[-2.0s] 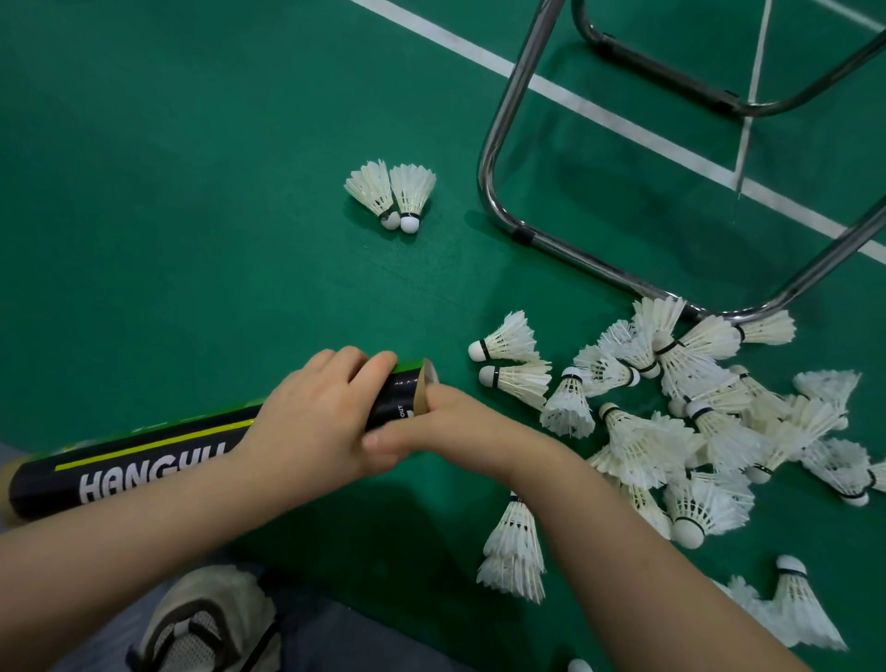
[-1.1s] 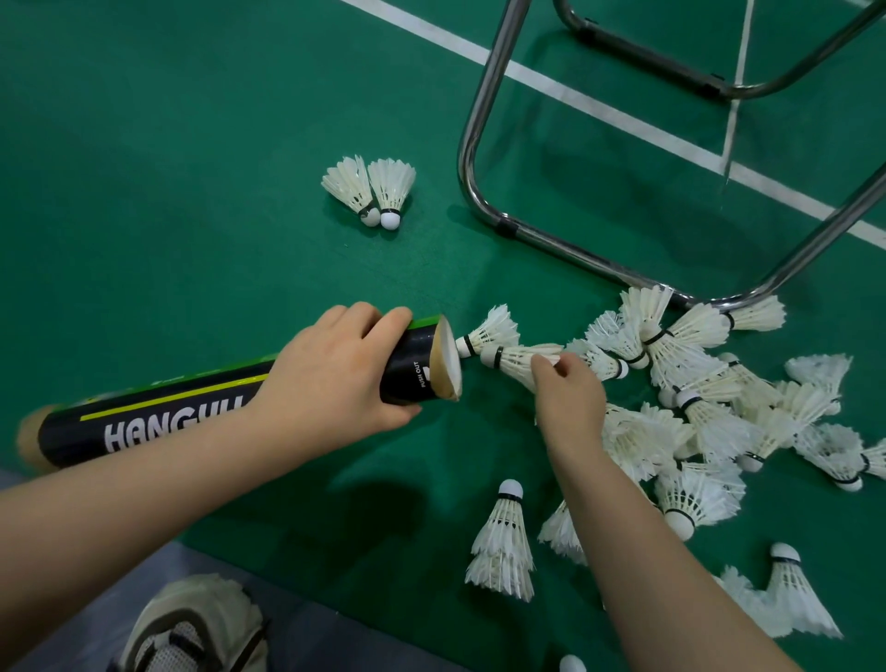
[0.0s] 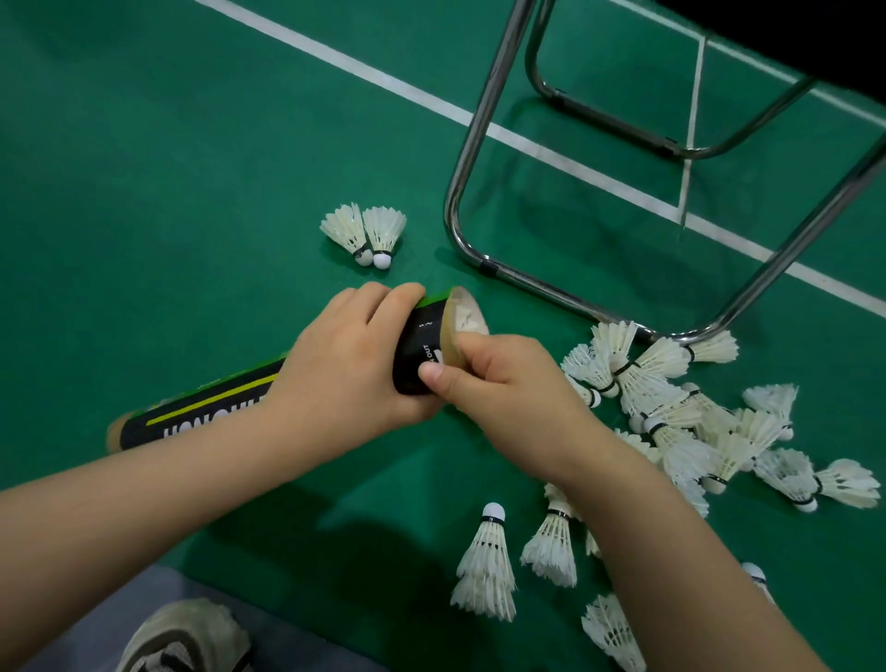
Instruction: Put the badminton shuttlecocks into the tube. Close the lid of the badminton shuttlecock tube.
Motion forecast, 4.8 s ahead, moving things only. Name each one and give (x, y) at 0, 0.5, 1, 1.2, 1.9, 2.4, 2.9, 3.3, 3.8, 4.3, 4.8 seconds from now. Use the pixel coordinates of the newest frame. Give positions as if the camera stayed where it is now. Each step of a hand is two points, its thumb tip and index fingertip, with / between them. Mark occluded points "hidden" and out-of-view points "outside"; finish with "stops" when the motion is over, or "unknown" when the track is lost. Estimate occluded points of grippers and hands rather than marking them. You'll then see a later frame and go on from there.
black and green shuttlecock tube with cardboard rim: (284, 384) (440, 218) (482, 106) (504, 31) (511, 91) (515, 75) outside (505, 79) (468, 136) (358, 352) (298, 460)
round white plastic tube lid: hidden outside outside outside outside outside outside outside outside (443, 215) (381, 268)
white feather shuttlecock: (468, 319) (489, 115) outside outside outside outside outside outside (512, 20) hidden hidden
left hand: (439, 389)/(418, 302) (483, 260)/(466, 177) (559, 180)/outside (581, 98)/outside (588, 141)/outside (599, 117)/outside (652, 1)/outside (588, 78)/outside (556, 150)/(492, 6) (478, 371)/(393, 209) (289, 217)/(373, 196)
right hand: (416, 371)/(463, 401) (390, 183)/(439, 224) outside/(526, 8) outside outside/(552, 10) outside outside outside outside (435, 134)/(409, 121) (402, 179)/(371, 170)

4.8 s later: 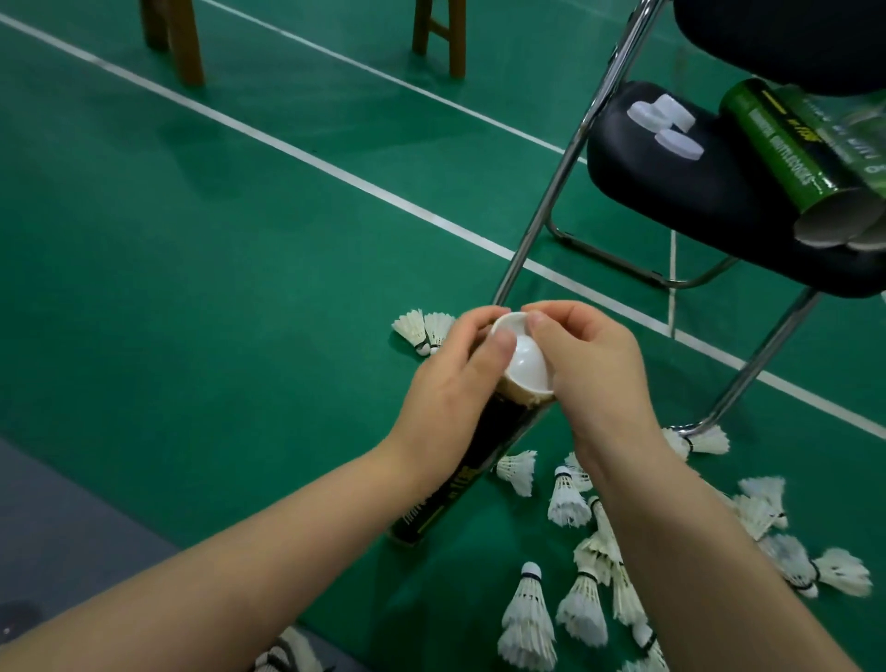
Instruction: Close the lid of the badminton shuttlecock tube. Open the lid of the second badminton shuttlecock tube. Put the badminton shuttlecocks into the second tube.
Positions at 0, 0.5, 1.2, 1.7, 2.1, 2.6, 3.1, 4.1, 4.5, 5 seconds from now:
black and green shuttlecock tube with cardboard rim: (478, 450) (465, 466) outside outside (843, 134) (799, 150) (882, 89) (872, 144) (872, 144) hidden
black and green HANGYU shuttlecock tube: (792, 157) (792, 157) (792, 157) (792, 157) (792, 157) (826, 148) outside (514, 333) (482, 369) (447, 371)
round white plastic tube lid: (523, 358) (517, 366) outside outside (811, 229) (753, 224) (808, 213) (780, 210) (780, 210) hidden
left hand: (520, 338)/(525, 326) (519, 336)/(552, 324) unknown
right hand: (529, 317)/(518, 314) (516, 324)/(507, 328) unknown

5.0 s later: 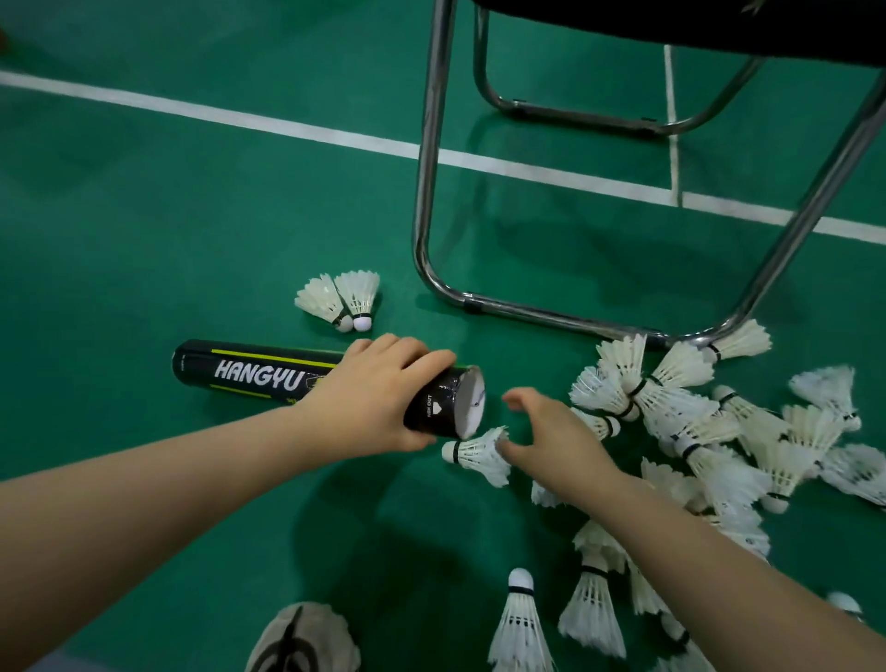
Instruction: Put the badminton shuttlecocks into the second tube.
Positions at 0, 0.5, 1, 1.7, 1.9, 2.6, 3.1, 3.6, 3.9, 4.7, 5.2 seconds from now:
black and green HANGYU shuttlecock tube: (325, 381) (291, 390) (293, 420) (282, 469) (279, 461) (298, 463) (316, 474) (345, 457) (342, 447) (447, 425) (574, 415)
white feather shuttlecock: (480, 454) (491, 413) (470, 384) hidden hidden hidden hidden hidden hidden hidden hidden
white feather shuttlecock: (545, 493) (545, 493) (545, 493) (545, 493) (545, 493) (536, 411) (493, 412) hidden hidden hidden hidden
white feather shuttlecock: (595, 425) (595, 425) (595, 425) (595, 425) (595, 425) (595, 425) (595, 425) (595, 425) (595, 425) (601, 365) (609, 393)
left hand: (430, 439)/(445, 358) (403, 433)/(415, 360) (428, 436)/(427, 351) (427, 483)/(425, 391) (420, 478)/(417, 384) (435, 469)/(431, 375) (467, 467)/(454, 366) (476, 487)/(479, 394) (459, 466)/(464, 371) (519, 445)/(507, 341) (584, 482)/(573, 357)
right hand: (490, 439)/(498, 388) (488, 425)/(500, 371) (455, 387)/(485, 327) (444, 425)/(438, 444) (547, 420)/(547, 395) (555, 399)/(541, 384) (474, 456)/(462, 454) (475, 489)/(490, 496) (578, 420)/(544, 385) (640, 375)/(644, 380) (586, 495)/(579, 480)

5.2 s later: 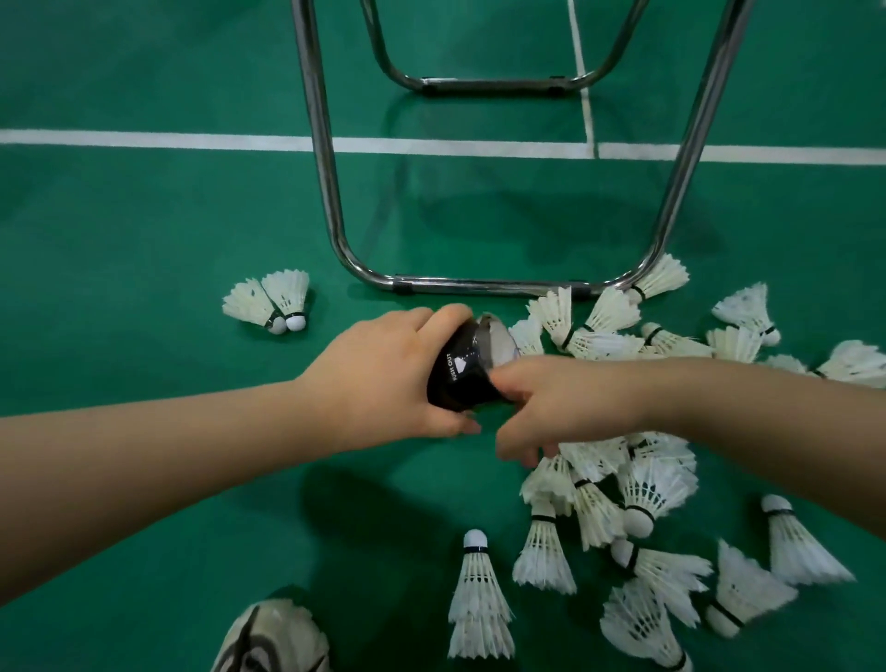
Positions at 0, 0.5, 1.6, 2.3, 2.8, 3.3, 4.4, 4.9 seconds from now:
black and green HANGYU shuttlecock tube: (450, 367) (431, 341) (422, 372) (470, 375) (474, 373) (455, 361) (443, 406) (463, 401)
white feather shuttlecock: (526, 337) (526, 337) (464, 363) hidden hidden hidden hidden hidden
white feather shuttlecock: (597, 356) (597, 356) (597, 356) (599, 359) (599, 361) (551, 309) hidden hidden
left hand: (482, 430)/(466, 315) (454, 388)/(433, 304) (443, 419)/(424, 338) (488, 422)/(473, 334) (495, 417)/(481, 324) (478, 412)/(455, 320) (468, 448)/(458, 355) (483, 455)/(473, 354)
right hand: (483, 442)/(473, 429) (505, 301)/(476, 288) (445, 351)/(445, 378) (506, 328)/(504, 352) (624, 362)/(593, 325) (573, 307)/(555, 319) (456, 458)/(470, 448) (579, 389)/(536, 361)

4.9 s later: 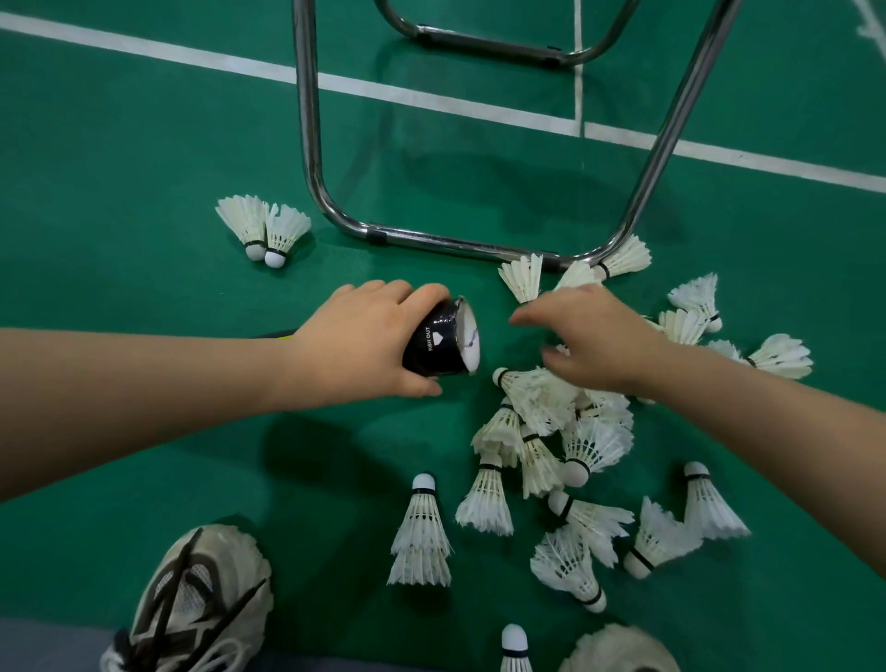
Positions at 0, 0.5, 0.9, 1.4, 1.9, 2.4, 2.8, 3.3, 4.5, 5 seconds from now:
black and green HANGYU shuttlecock tube: (429, 339) (474, 344) (480, 333) (494, 331) (484, 325) (484, 353) (456, 304) (469, 323) (466, 343) (456, 338)
white feather shuttlecock: (534, 395) (546, 372) (588, 328) (544, 324) (532, 321) hidden hidden hidden hidden hidden
white feather shuttlecock: hidden hidden (541, 389) (541, 389) (541, 389) (541, 389) (541, 389) (528, 376) (505, 321) hidden
left hand: (443, 391)/(443, 295) (489, 391)/(487, 300) (492, 384)/(488, 294) (517, 382)/(505, 288) (509, 380)/(498, 284) (503, 403)/(501, 306) (490, 349)/(480, 251) (482, 372)/(476, 283) (479, 396)/(477, 303) (467, 385)/(464, 296)
right hand: (540, 342)/(503, 313) (558, 332)/(554, 330) (605, 296)/(605, 306) (545, 322)/(546, 271) (530, 322)/(543, 319) (522, 414)/(518, 413) (519, 314)/(512, 299) (532, 353)/(523, 345) (517, 389)/(481, 377) (535, 291)/(525, 317)

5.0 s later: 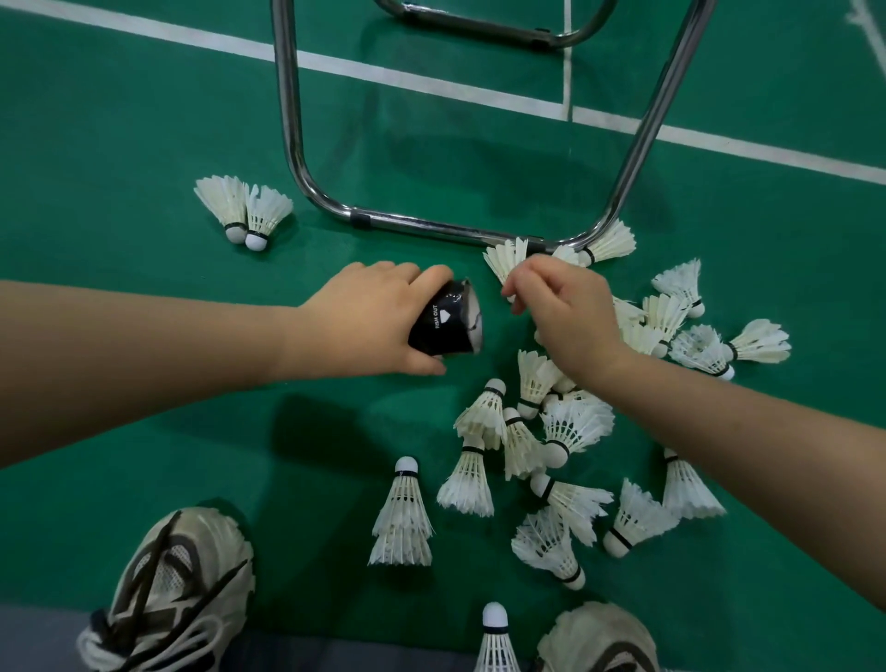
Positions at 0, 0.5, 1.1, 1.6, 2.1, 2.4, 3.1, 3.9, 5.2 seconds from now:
black and green HANGYU shuttlecock tube: (436, 320) (419, 338) (482, 339) (520, 333) (587, 361) (446, 388) (389, 392) (409, 388) (408, 399)
white feather shuttlecock: hidden (583, 364) (600, 339) (586, 327) hidden hidden hidden hidden hidden
white feather shuttlecock: hidden hidden (636, 366) (636, 366) (636, 366) (636, 366) (636, 366) (607, 372) hidden
white feather shuttlecock: hidden hidden hidden hidden hidden hidden (619, 407) hidden (619, 364)
left hand: (447, 367)/(445, 279) (432, 385)/(434, 295) (495, 382)/(496, 296) (556, 394)/(546, 289) (604, 423)/(620, 310) (584, 440)/(612, 343) (535, 429)/(548, 349) (560, 409)/(564, 330) (557, 424)/(561, 343)
right hand: (515, 273)/(505, 298) (569, 357)/(581, 343) (626, 315)/(617, 317) (598, 331)/(598, 332) (647, 445)/(581, 393) (576, 453)/(587, 452) (608, 352)/(620, 316) (597, 382)/(578, 395) (642, 361)/(635, 371)

